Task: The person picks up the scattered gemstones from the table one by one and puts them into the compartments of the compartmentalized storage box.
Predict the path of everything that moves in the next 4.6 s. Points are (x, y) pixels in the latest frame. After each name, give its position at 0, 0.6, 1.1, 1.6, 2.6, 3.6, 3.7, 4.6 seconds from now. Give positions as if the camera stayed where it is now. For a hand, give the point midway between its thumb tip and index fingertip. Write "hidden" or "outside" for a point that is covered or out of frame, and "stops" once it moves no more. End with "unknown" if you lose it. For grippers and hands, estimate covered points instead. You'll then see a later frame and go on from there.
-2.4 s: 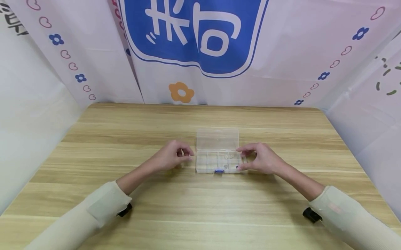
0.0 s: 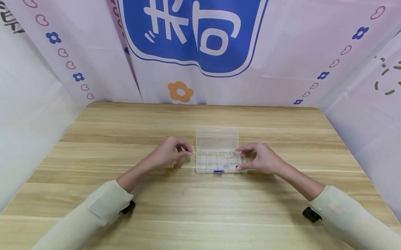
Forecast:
pale clear gemstone: (191, 153) (199, 151) (205, 150) (209, 152) (213, 152) hidden hidden hidden
left hand: (186, 154) (193, 151) (200, 151) (203, 152) (207, 152) (184, 156) (182, 158) (174, 167)

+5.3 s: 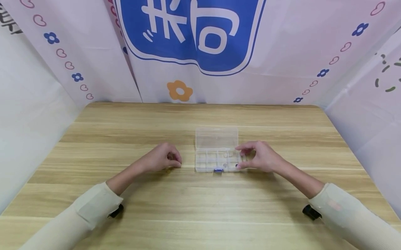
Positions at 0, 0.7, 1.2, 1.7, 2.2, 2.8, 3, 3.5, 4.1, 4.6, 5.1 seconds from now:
orange-pink gemstone: (180, 165) (182, 159) (185, 156) (192, 154) (200, 155) (211, 159) (213, 160) (214, 162) stops
left hand: (175, 166) (177, 160) (180, 157) (186, 155) (195, 156) (206, 160) (207, 160) (207, 160) (192, 157) (178, 160) (171, 164)

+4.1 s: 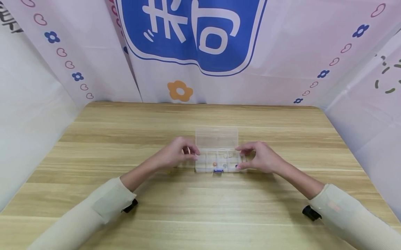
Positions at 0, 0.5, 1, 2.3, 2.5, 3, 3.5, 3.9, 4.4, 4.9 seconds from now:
reddish-brown gemstone: (175, 166) (175, 166) (175, 166) (179, 160) (182, 158) (186, 154) (193, 151) (198, 150) (202, 151) (203, 158)
left hand: (192, 157) (178, 160) (171, 164) (174, 160) (176, 158) (181, 154) (187, 152) (192, 151) (197, 152) (196, 151)

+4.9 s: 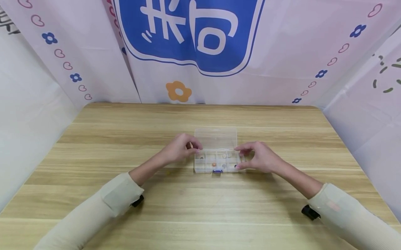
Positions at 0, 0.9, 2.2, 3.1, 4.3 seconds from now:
yellow gemstone: (168, 173) (168, 173) (169, 171) (181, 154) (202, 160)
left hand: (195, 151) (173, 163) (165, 171) (177, 155) (197, 159)

